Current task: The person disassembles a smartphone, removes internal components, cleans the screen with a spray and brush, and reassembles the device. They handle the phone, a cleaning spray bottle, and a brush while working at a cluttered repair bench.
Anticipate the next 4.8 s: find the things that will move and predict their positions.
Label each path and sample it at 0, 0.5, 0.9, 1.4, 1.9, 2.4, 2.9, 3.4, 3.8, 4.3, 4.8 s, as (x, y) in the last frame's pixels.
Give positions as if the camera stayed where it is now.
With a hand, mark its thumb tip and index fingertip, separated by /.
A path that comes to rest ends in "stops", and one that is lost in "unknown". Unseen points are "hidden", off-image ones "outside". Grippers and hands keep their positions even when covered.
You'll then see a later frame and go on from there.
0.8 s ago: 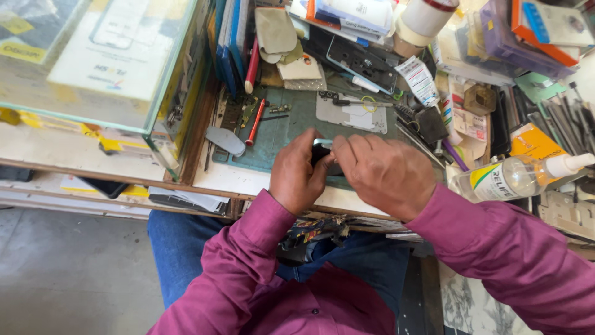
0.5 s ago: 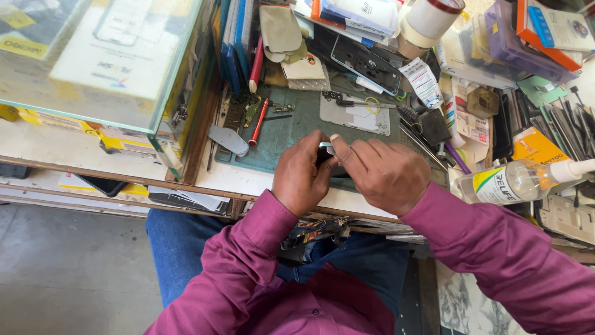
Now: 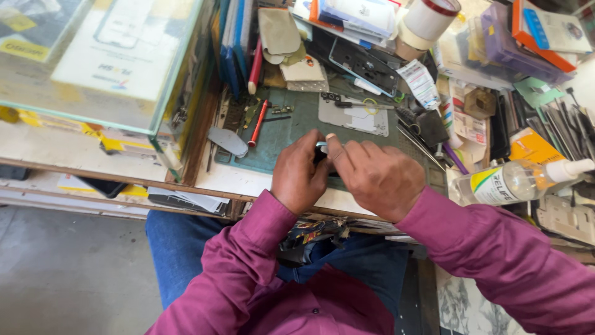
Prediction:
black smartphone with pale green frame: (325, 157) (330, 157) (327, 155) (378, 125) (427, 142) (425, 146) (425, 142) (435, 147) (438, 152) (424, 144) (419, 146)
left hand: (331, 158)/(323, 145) (338, 157)/(326, 147) (333, 155)/(320, 146) (377, 128)/(368, 108) (422, 147)/(418, 130) (428, 149)/(416, 134) (425, 150)/(416, 133) (428, 150)/(421, 139) (431, 161)/(427, 143) (443, 156)/(415, 107) (442, 158)/(410, 121)
right hand: (342, 160)/(332, 134) (340, 156)/(338, 145) (332, 154)/(332, 132) (397, 121)/(399, 112) (434, 145)/(431, 141) (432, 148)/(437, 134) (430, 149)/(434, 136) (440, 155)/(444, 142) (443, 160)/(449, 148) (450, 157)/(453, 142) (450, 162)/(460, 136)

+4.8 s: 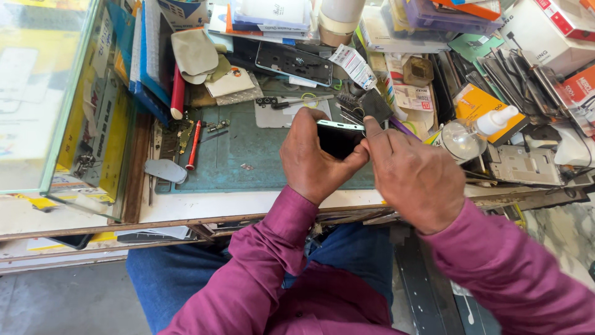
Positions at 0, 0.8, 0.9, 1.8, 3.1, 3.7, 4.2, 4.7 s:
black smartphone with pale green frame: (339, 139) (343, 139) (343, 140) (340, 140) (326, 145) (320, 146) (325, 146) (326, 149)
thin metal hand tool: hidden (375, 140) hidden hidden (373, 145) (346, 132) hidden hidden
left hand: (366, 144)/(322, 117) (369, 144)/(328, 118) (371, 144)/(331, 120) (369, 144)/(331, 121) (342, 154)/(318, 121) (341, 156)/(314, 128) (342, 152)/(318, 129) (346, 162)/(329, 134)
right hand: (369, 148)/(371, 120) (375, 152)/(376, 128) (374, 151)/(380, 135) (377, 147)/(372, 116) (354, 146)/(351, 132) (339, 151)/(339, 130) (347, 155)/(348, 137) (352, 154)/(349, 129)

